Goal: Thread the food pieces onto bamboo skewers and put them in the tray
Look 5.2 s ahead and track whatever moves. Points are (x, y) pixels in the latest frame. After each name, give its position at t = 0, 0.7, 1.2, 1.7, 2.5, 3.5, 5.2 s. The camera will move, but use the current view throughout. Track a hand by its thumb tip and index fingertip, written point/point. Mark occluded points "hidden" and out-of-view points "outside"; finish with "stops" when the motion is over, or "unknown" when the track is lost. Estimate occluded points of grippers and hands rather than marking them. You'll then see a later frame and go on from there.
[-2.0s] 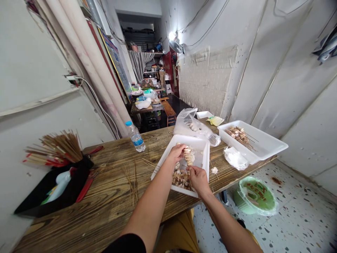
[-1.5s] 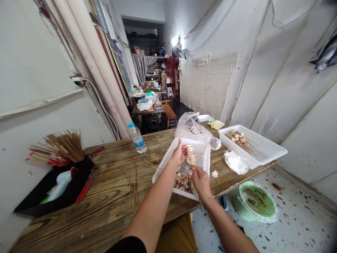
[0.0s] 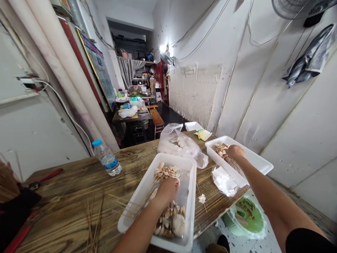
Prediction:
bamboo skewer with mushroom pieces: hidden hidden hidden hidden (97, 231) (172, 174) hidden
right hand: (225, 147)/(229, 151) (175, 202)/(176, 202) (172, 210)/(172, 208) (172, 209)/(169, 199) (175, 189)/(173, 181) (174, 180)/(172, 166) unknown

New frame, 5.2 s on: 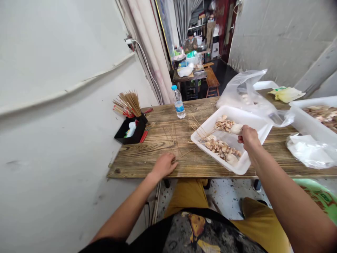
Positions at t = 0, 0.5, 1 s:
bare bamboo skewer: (179, 157) (166, 156) (161, 138)
left hand: (176, 162)/(175, 160) (164, 161)/(165, 163) (163, 135)/(164, 138)

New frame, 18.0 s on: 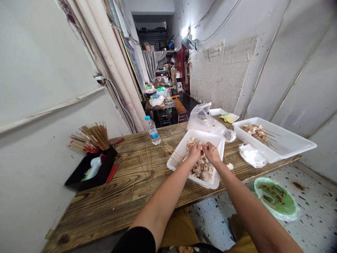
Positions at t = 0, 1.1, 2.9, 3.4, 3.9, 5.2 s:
left hand: (201, 141)/(204, 148) (199, 137)/(203, 143) (198, 145)/(200, 146) (204, 158)/(206, 160) (204, 183)/(212, 177) (201, 155)/(198, 153)
right hand: (203, 144)/(202, 148) (208, 145)/(205, 149) (258, 174)/(253, 182) unknown

